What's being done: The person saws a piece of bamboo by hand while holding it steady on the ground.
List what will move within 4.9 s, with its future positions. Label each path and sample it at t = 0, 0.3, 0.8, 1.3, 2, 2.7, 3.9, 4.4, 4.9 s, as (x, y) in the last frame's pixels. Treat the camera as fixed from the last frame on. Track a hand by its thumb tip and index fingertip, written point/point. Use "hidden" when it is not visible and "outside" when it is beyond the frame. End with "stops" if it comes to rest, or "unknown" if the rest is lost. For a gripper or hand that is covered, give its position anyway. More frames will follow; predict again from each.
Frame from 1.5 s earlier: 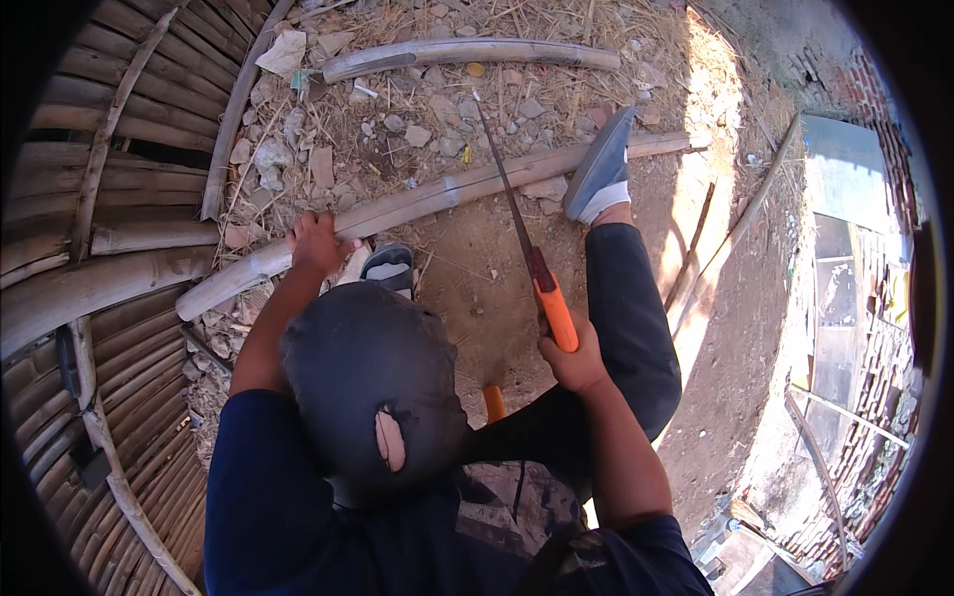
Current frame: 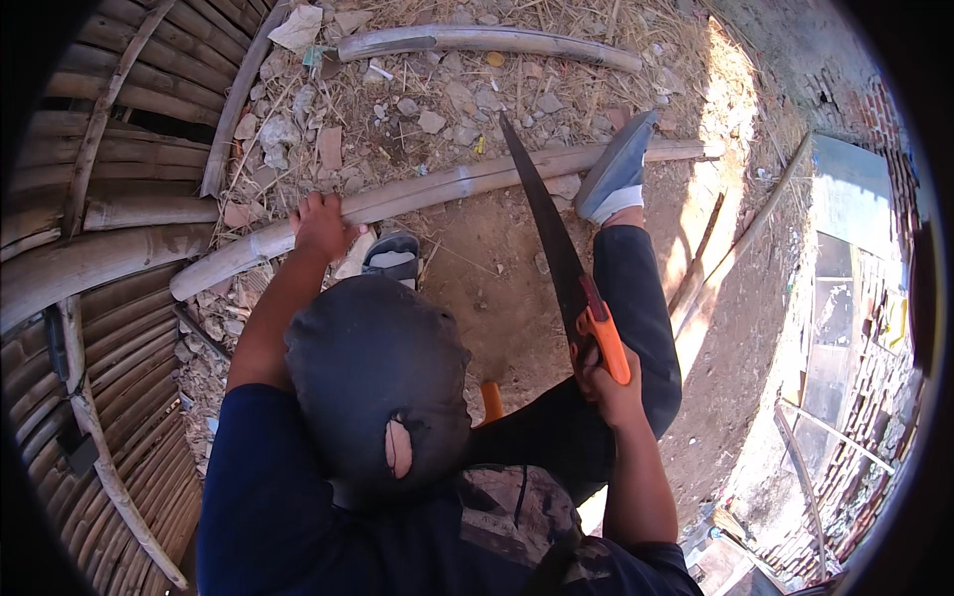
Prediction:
hand saw with orange handle: (568, 277) (572, 292) (566, 275) (554, 239) (562, 286) (557, 237) (574, 297) (569, 285) (578, 293)
left hand: (363, 229)/(334, 201) (364, 228)/(336, 201) (363, 231)/(335, 201) (372, 229)/(345, 200) (366, 228)/(339, 201) (369, 229)/(339, 202) (369, 232)/(352, 192) stops
right hand: (589, 368)/(590, 362) (589, 382)/(593, 379) (581, 367)/(584, 364) (564, 321)/(565, 318) (579, 383)/(582, 378) (583, 316)/(583, 307) (592, 402)/(596, 394) (590, 390)/(595, 381) (602, 395)/(605, 387)

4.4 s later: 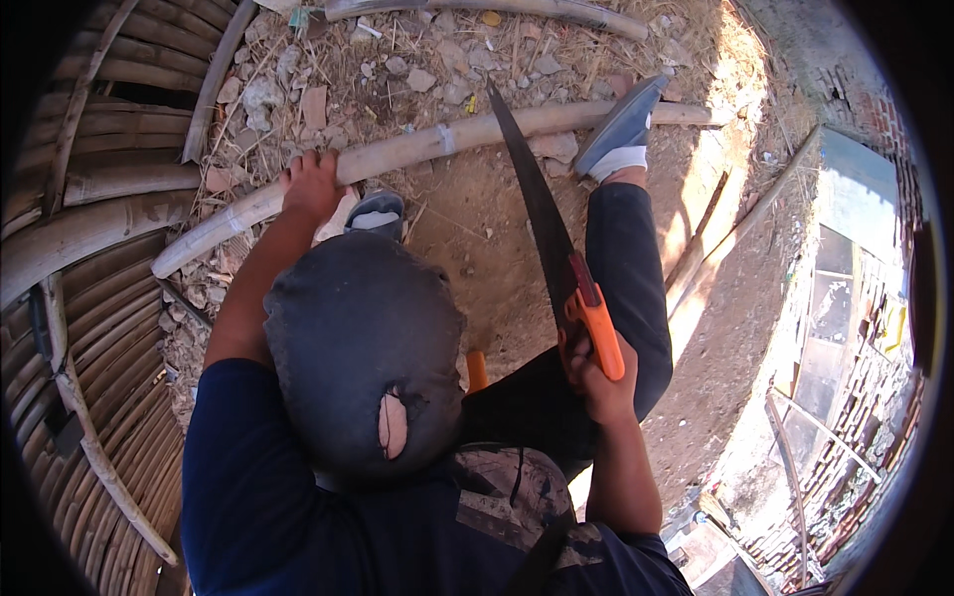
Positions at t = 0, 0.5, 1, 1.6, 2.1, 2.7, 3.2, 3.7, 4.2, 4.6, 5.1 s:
hand saw with orange handle: (558, 250) (567, 260) (555, 248) (535, 190) (535, 206) (560, 260) (563, 270) (553, 255) (541, 232) (576, 252) (585, 280)
left hand: (345, 190)/(334, 151) (347, 192)/(333, 155) (350, 191)/(334, 155) (362, 172)/(335, 153) (361, 175)/(335, 154) (359, 174)/(331, 154) (359, 175)/(333, 155) (361, 171)/(334, 152) (362, 173)/(333, 154) (328, 192)/(313, 159) (300, 196)/(304, 177)
right hand: (577, 364)/(582, 354) (590, 370)/(593, 361) (570, 345)/(572, 339) (554, 291)/(554, 285) (555, 308)/(552, 297) (572, 360)/(574, 350) (573, 362)/(571, 352) (564, 337)/(561, 324) (551, 340)/(555, 332) (591, 374)/(597, 365) (593, 410)/(601, 400)

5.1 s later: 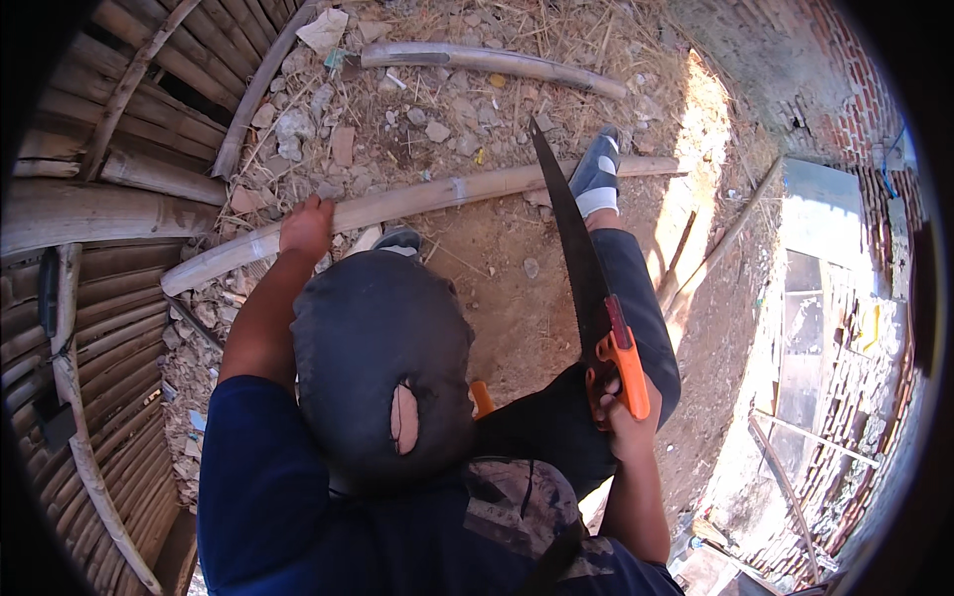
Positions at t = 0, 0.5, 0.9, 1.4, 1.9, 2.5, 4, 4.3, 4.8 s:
hand saw with orange handle: (590, 291) (571, 294) (579, 295) (566, 278) (546, 246) (538, 244) (558, 269) (540, 256) (569, 294)
left hand: (322, 226)/(327, 209) (339, 231)/(326, 204) (351, 228)/(325, 202) (352, 224)/(325, 203) stops
right hand: (606, 398)/(611, 389) (600, 395)/(602, 386) (613, 393)/(614, 383) (590, 364)/(592, 359) (568, 330)/(570, 327) (554, 322)/(553, 318) (561, 339)/(564, 334) (569, 334)/(572, 329) (602, 387)/(605, 374)

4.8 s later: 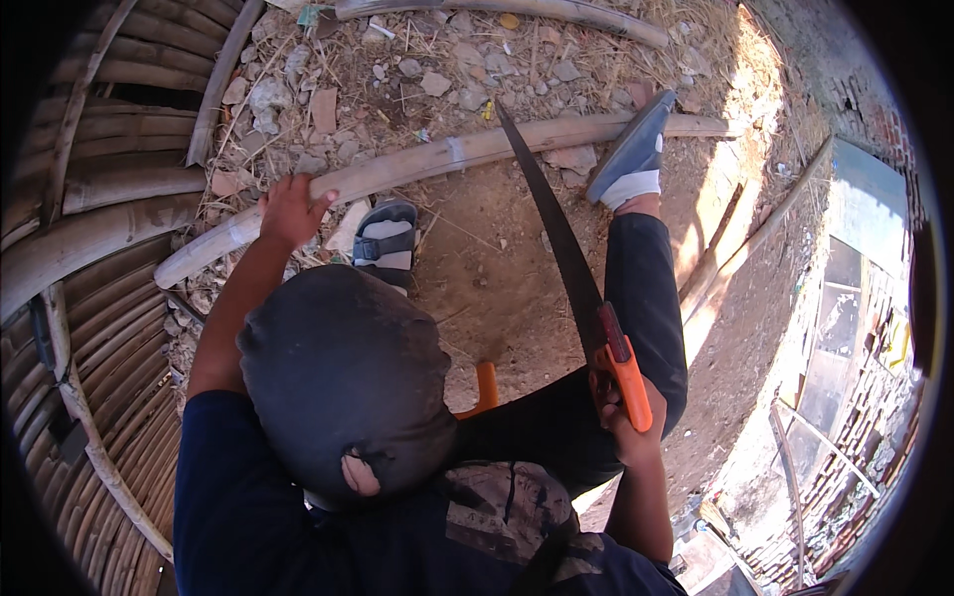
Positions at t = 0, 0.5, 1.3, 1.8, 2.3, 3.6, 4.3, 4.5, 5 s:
hand saw with orange handle: (584, 292) (585, 272) (604, 298) (603, 303) (594, 292) (576, 253) (573, 270) (539, 219) (548, 210)
right hand: (608, 409)/(614, 395) (602, 380)/(601, 366) (635, 419)/(638, 406) (634, 421)/(638, 411) (619, 402)/(615, 383) (607, 367)/(609, 359) (588, 366)/(590, 361) (561, 326)/(564, 322) (573, 321)/(575, 314)

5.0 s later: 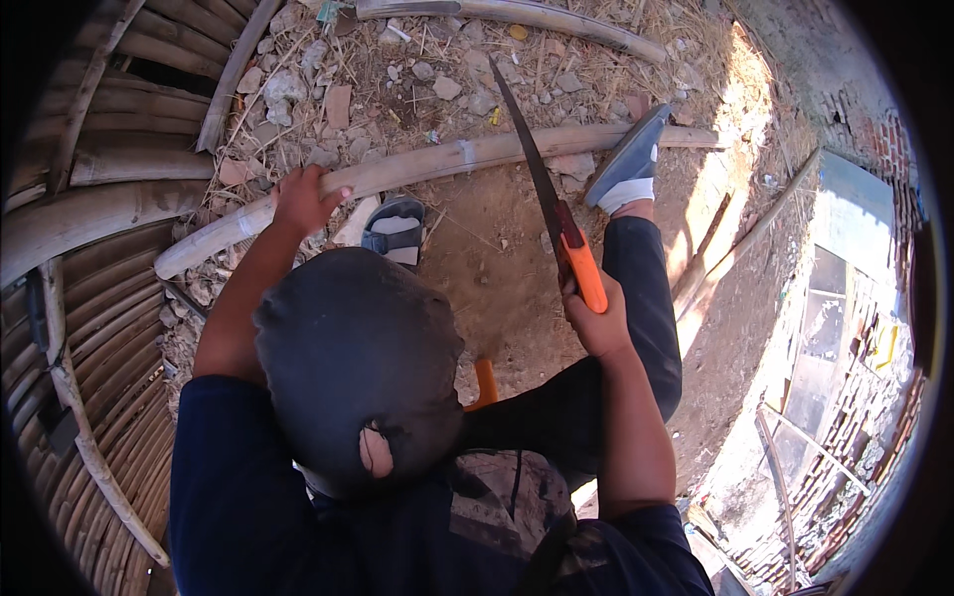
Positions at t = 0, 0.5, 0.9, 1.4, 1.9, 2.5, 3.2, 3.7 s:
hand saw with orange handle: (552, 209) (551, 210) (546, 189) (550, 222) (549, 257) (558, 215) (547, 240) (558, 259)
right hand: (575, 312)/(577, 306) (566, 302)/(565, 297) (560, 276)/(557, 277) (562, 304)/(557, 297) (555, 341)/(557, 335) (569, 298)/(564, 289) (552, 316)/(551, 313) (565, 334)/(560, 320)

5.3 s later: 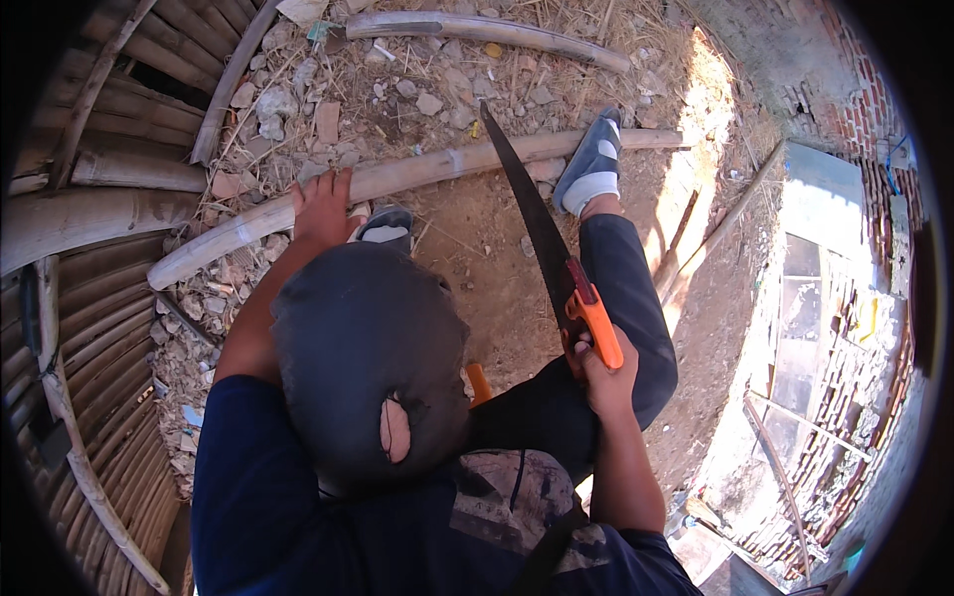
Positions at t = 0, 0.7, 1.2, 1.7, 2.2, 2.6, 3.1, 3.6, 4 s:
hand saw with orange handle: (555, 259) (565, 280) (537, 233) (538, 227) (544, 241) (539, 236) (547, 259) (604, 217) (581, 265)
left hand: (357, 216)/(346, 169) (351, 204)/(339, 167) (351, 204)/(337, 168) (350, 205)/(336, 170) (347, 205)/(333, 169) (346, 207)/(334, 171) (351, 205)/(336, 170) (355, 206)/(337, 170) (360, 197)/(337, 167)
right hand: (580, 344)/(586, 341) (584, 372)/(588, 361) (553, 324)/(555, 316) (555, 315)/(548, 292) (560, 324)/(558, 316) (555, 324)/(551, 309) (563, 339)/(565, 333) (623, 327)/(624, 318) (599, 368)/(606, 358)

